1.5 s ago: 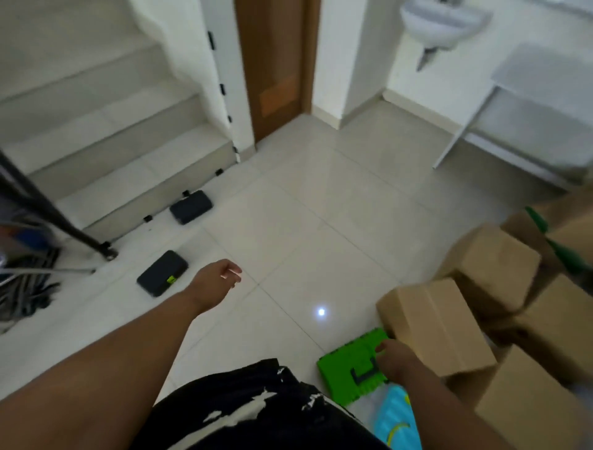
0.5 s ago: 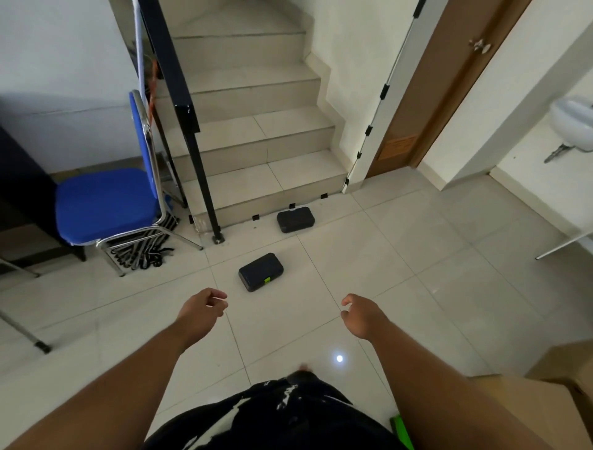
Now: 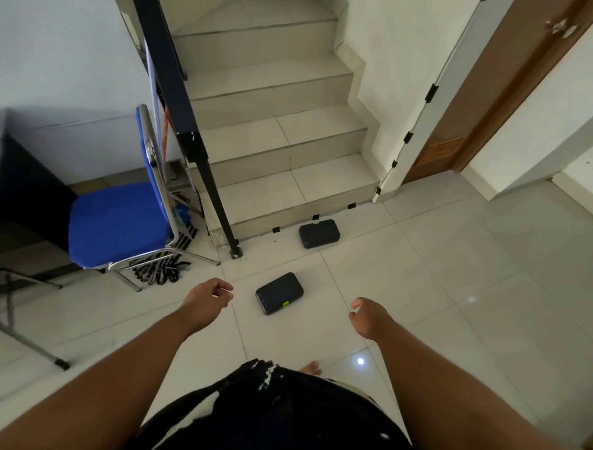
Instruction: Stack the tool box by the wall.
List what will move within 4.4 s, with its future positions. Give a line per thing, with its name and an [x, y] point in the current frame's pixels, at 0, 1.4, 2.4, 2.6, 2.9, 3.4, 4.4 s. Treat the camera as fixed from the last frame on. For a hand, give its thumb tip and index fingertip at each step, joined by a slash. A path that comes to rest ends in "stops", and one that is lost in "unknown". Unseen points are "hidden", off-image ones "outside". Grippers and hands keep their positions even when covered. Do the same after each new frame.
black tool case with green latch: [279, 293] [279, 293] [304, 276] [321, 264] [331, 273] [347, 392] outside
left hand: [230, 294]/[232, 291] [261, 255]/[260, 258] [301, 268]/[294, 265] [317, 256]/[309, 253] [328, 259]/[324, 255] [357, 369]/[366, 356] outside
right hand: [352, 314]/[354, 308] [291, 277]/[298, 280] [310, 278]/[316, 284] [329, 267]/[337, 273] [337, 278]/[350, 289] [362, 416]/[367, 429] outside

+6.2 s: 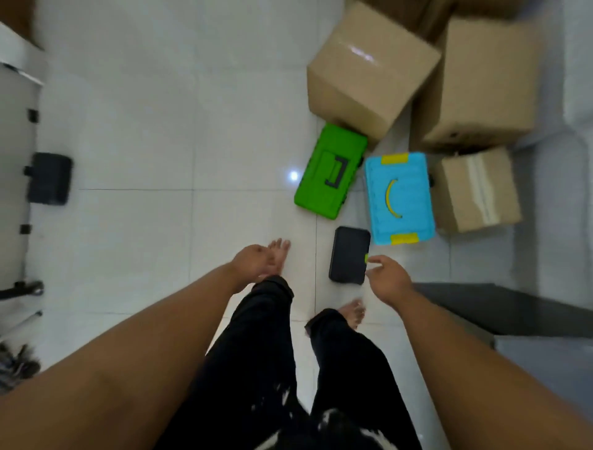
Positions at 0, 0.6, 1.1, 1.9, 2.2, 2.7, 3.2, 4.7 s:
black tool case with green latch: [49, 179] [49, 179] [49, 179] [49, 179] [49, 179] [49, 179] [49, 179] outside
left hand: [277, 249]/[279, 257] [25, 316]/[48, 306] outside outside outside outside outside outside
right hand: [373, 276]/[371, 267] [328, 254]/[322, 245] [73, 260]/[78, 245] outside outside outside [6, 161]/[21, 159] outside

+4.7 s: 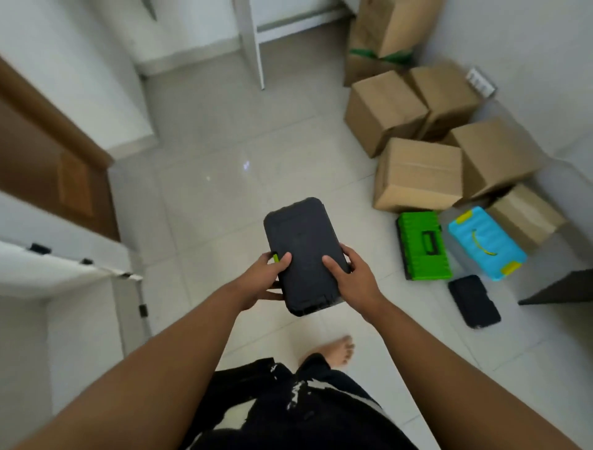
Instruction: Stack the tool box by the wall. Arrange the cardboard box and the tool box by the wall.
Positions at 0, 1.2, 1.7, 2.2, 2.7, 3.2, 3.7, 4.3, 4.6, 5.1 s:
black tool case with green latch: [306, 256] [427, 164] [386, 219] [384, 224] [386, 203] [386, 203] hidden hidden hidden hidden
left hand: [292, 251]/[280, 252] [414, 134]/[406, 141] [376, 200]/[372, 202] [372, 212]/[364, 215] [398, 117]/[399, 119] [337, 16]/[331, 27] outside outside outside outside
right hand: [322, 255]/[332, 243] [445, 161]/[447, 176] [400, 221]/[404, 235] [391, 235]/[398, 243] [442, 160]/[449, 165] [426, 62]/[440, 70] [409, 4]/[424, 11] outside outside outside

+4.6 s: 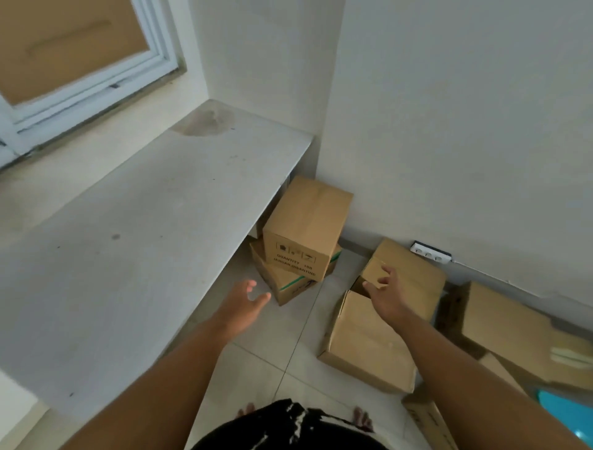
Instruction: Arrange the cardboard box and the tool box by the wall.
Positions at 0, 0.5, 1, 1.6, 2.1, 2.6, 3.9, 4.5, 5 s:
brown cardboard box with handling symbols: [307, 226] [307, 226] [302, 220] [303, 229] [303, 229] [318, 240] [321, 245] [320, 241] [322, 234]
ABC Tape cardboard box with green stripe: [285, 280] [285, 280] [285, 280] [285, 280] [297, 281] [306, 288] [309, 297] [307, 296] [306, 292]
left hand: [268, 294]/[255, 284] [296, 251]/[296, 237] [310, 245]/[305, 233] [303, 258]/[292, 242] [296, 295]/[283, 276] [298, 298]/[279, 269] [298, 266]/[285, 245] [292, 276]/[283, 264] [284, 264]/[281, 262]
right hand: [363, 282]/[381, 268] [340, 252]/[352, 233] [316, 256]/[329, 237] [338, 256]/[347, 246] [331, 249]/[335, 244] [338, 277]/[347, 263] [356, 248]/[369, 246] [337, 276]/[351, 268] [341, 288]/[347, 279]

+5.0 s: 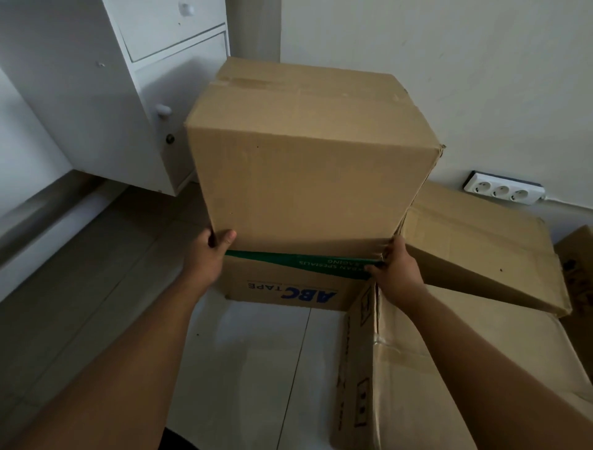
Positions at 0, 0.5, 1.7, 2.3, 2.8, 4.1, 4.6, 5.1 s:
brown cardboard box with handling symbols: [310, 158] [315, 149] [321, 138] [353, 134] stops
ABC Tape cardboard box with green stripe: [295, 281] [295, 261] [310, 250] stops
low brown cardboard box: [486, 243] [486, 243] [486, 243] [495, 246] [489, 245] [494, 312] stops
taped brown cardboard box: [435, 371] [435, 371] [435, 371] [435, 371] [435, 371] [516, 407] outside outside
left hand: [233, 229]/[227, 231] [240, 198]/[237, 205] [259, 182]/[235, 176] [422, 265]/[412, 234] [444, 275]/[420, 238] [425, 370]/[371, 318] [481, 344]/[433, 299] outside/[522, 209]
right hand: [370, 267]/[380, 243] [370, 248]/[374, 239] [393, 239]/[395, 223] [538, 291]/[582, 285] [531, 288]/[569, 287] [556, 387]/outside outside outside

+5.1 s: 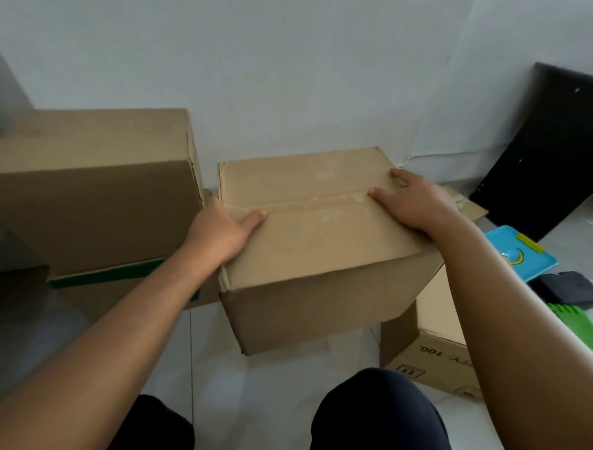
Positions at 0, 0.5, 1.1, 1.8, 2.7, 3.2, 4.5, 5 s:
taped brown cardboard box: [320, 241] [292, 191] [289, 198] [273, 182] [273, 178] stops
plain-topped brown cardboard box: [396, 212] [396, 212] [396, 212] [396, 212] [396, 212] [396, 212] [380, 219] [360, 220]
left hand: [266, 207]/[238, 205] [253, 144]/[226, 146] [283, 203]/[258, 160] [271, 175]/[247, 141] [263, 177]/[257, 152] [297, 196]/[295, 174] [385, 229]/[384, 214] [366, 236]/[364, 220]
right hand: [371, 184]/[393, 168] [339, 136]/[359, 126] [328, 152]/[340, 142] [335, 147]/[342, 146] [339, 192]/[371, 170] [380, 230]/[404, 204] [446, 218]/[452, 208] [428, 219]/[434, 208]

